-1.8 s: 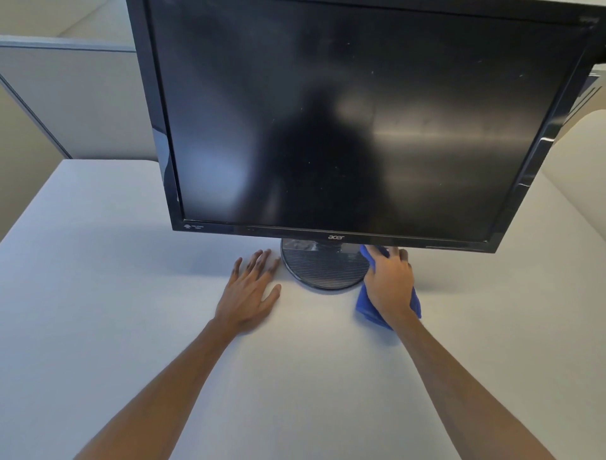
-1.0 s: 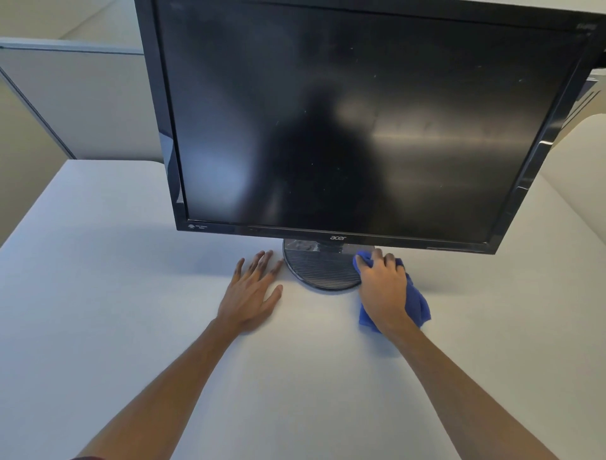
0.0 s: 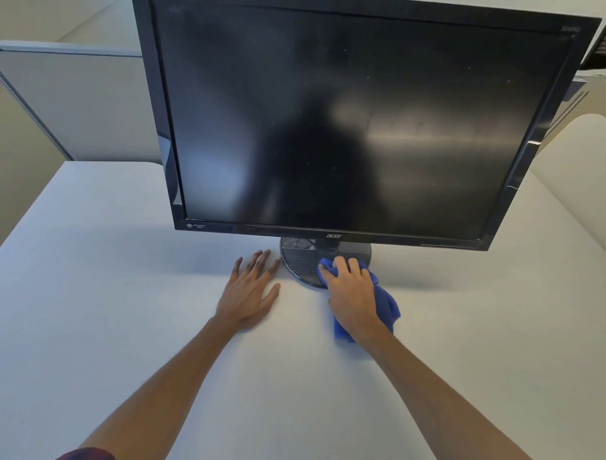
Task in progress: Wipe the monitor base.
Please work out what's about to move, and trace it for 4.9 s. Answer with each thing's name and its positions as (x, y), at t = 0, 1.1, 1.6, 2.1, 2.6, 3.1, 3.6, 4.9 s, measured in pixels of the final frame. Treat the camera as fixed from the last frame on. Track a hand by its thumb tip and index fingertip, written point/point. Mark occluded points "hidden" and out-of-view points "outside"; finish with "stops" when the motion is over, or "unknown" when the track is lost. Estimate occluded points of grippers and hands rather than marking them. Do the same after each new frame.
blue cleaning cloth: (365, 302) (359, 295) (374, 271) (375, 284) (292, 277) (293, 271) (311, 292) (295, 276)
left hand: (276, 284)/(277, 254) (276, 284)/(274, 254) (278, 283)/(276, 252) (278, 283)/(276, 252) (281, 284)/(273, 252) (273, 279)/(264, 250) (266, 282)/(257, 252) (260, 282)/(250, 252)
right hand: (335, 284)/(329, 263) (339, 290)/(329, 271) (353, 237)/(357, 237) (355, 269)/(345, 251) (275, 257)/(278, 254) (273, 244)/(283, 242) (286, 279)/(290, 260) (276, 246)/(284, 248)

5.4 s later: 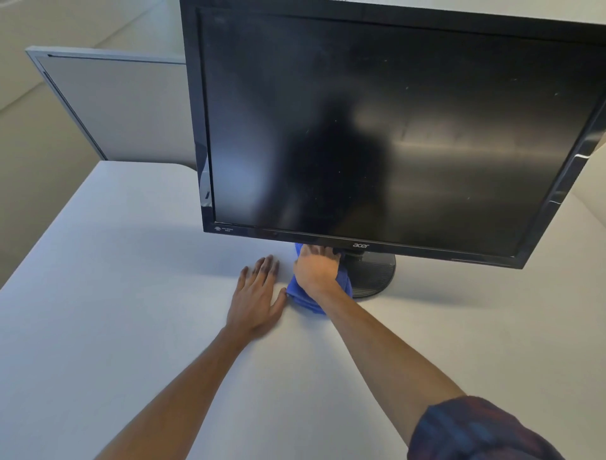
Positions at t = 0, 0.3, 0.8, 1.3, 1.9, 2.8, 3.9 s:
blue cleaning cloth: (318, 285) (326, 286) (338, 289) (388, 307) (338, 290) (403, 283) (389, 288)

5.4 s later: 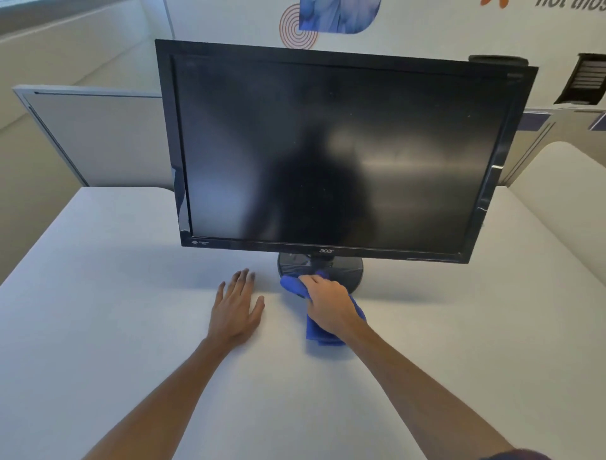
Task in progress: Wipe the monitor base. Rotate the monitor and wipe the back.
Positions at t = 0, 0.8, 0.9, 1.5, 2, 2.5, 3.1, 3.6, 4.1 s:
blue cleaning cloth: (325, 311) (458, 320) (466, 320) (441, 332) (438, 334) (457, 316) (463, 343) (470, 347) (470, 347)
black Acer monitor: (335, 159) (335, 159) (335, 159) (335, 159) (335, 159) (335, 159) (335, 159) (335, 159) (338, 171)
left hand: (261, 297)/(251, 271) (281, 318)/(266, 294) (285, 314)/(272, 291) (316, 323)/(302, 298) (322, 330)/(309, 304) (324, 334)/(309, 307) (323, 335)/(307, 308) (262, 253)/(247, 226) (370, 170)/(367, 129)
right hand: (314, 294)/(304, 278) (478, 281)/(482, 276) (483, 282)/(486, 280) (439, 306)/(439, 297) (431, 349)/(453, 307) (472, 326)/(482, 299) (447, 340)/(461, 316) (483, 225)/(506, 205) (492, 168)/(513, 148)

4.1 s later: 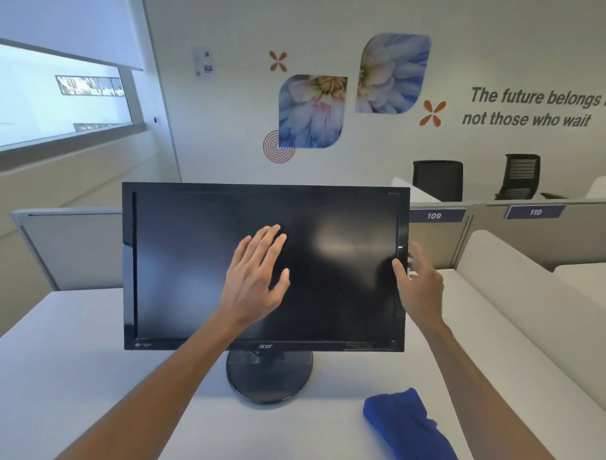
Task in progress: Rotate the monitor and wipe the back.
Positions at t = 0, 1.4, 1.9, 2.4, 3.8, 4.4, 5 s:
black Acer monitor: (265, 269) (297, 282) (310, 301) (314, 303) (319, 321) (320, 323) (291, 324)
left hand: (284, 268)/(280, 237) (424, 227)/(403, 197) (467, 267)/(436, 225) (467, 274)/(439, 228) (461, 306)/(446, 260) (433, 311)/(431, 269) (366, 363)/(378, 310)
right hand: (396, 259)/(410, 242) (415, 281)/(425, 264) (418, 306)/(430, 287) (399, 320)/(406, 310) (391, 253)/(383, 233) (359, 250)/(335, 206) (327, 269)/(323, 214)

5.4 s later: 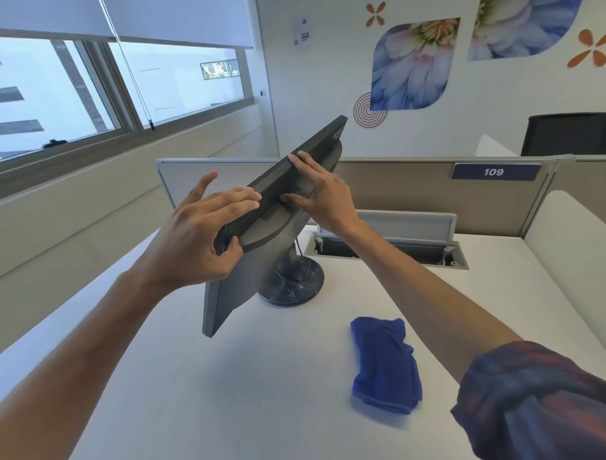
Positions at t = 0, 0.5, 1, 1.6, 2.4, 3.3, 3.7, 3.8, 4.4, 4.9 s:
blue cleaning cloth: (386, 364) (386, 364) (382, 363) (386, 363) (317, 189) (320, 160) (339, 145) (345, 139) (338, 150) (297, 198)
black Acer monitor: (271, 228) (275, 225) (274, 225) (274, 225) (276, 228) (276, 220) (275, 218) (275, 218) (275, 215) (269, 220)
left hand: (235, 238)/(255, 207) (226, 235)/(247, 206) (319, 322)/(324, 298) (336, 385)/(326, 356) (266, 228)/(257, 203) (303, 208)/(299, 163) unknown
right hand: (282, 196)/(291, 155) (345, 231)/(346, 219) (366, 342)/(374, 329) (371, 350)/(371, 333) (336, 165)/(329, 160) (329, 143)/(333, 143) (343, 132)/(341, 132) (348, 128)/(346, 127) (342, 133)/(339, 136) (299, 187)/(296, 179)

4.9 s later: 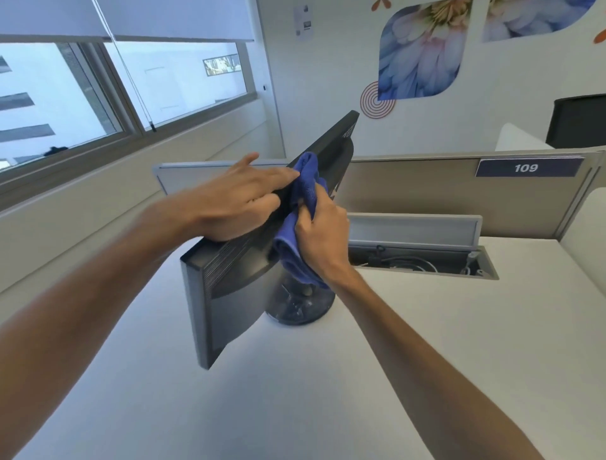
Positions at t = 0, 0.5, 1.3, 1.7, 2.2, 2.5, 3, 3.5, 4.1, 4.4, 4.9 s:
blue cleaning cloth: (300, 220) (298, 302) (316, 229) (333, 207) (333, 196) (346, 173) (322, 224) (314, 228) (281, 274) (273, 286) (264, 302)
black Acer monitor: (270, 242) (269, 249) (270, 218) (261, 225) (260, 225) (264, 223) (264, 224) (273, 213) (280, 218) (277, 221) (267, 224)
left hand: (273, 196)/(306, 176) (277, 247)/(289, 188) (291, 302)/(286, 250) (311, 288)/(304, 242) (310, 286)/(308, 239) (310, 287)/(309, 240) (310, 280)/(307, 238) (291, 323)/(287, 263) (245, 350)/(256, 283) (256, 332)/(256, 276) (222, 349)/(237, 280)
right hand: (303, 206)/(298, 195) (317, 282)/(320, 268) (319, 209)/(333, 205) (337, 188)/(336, 189) (337, 184)/(344, 179) (347, 159)/(345, 160) (327, 211)/(326, 213) (318, 218)/(322, 215) (259, 290)/(291, 265) unknown

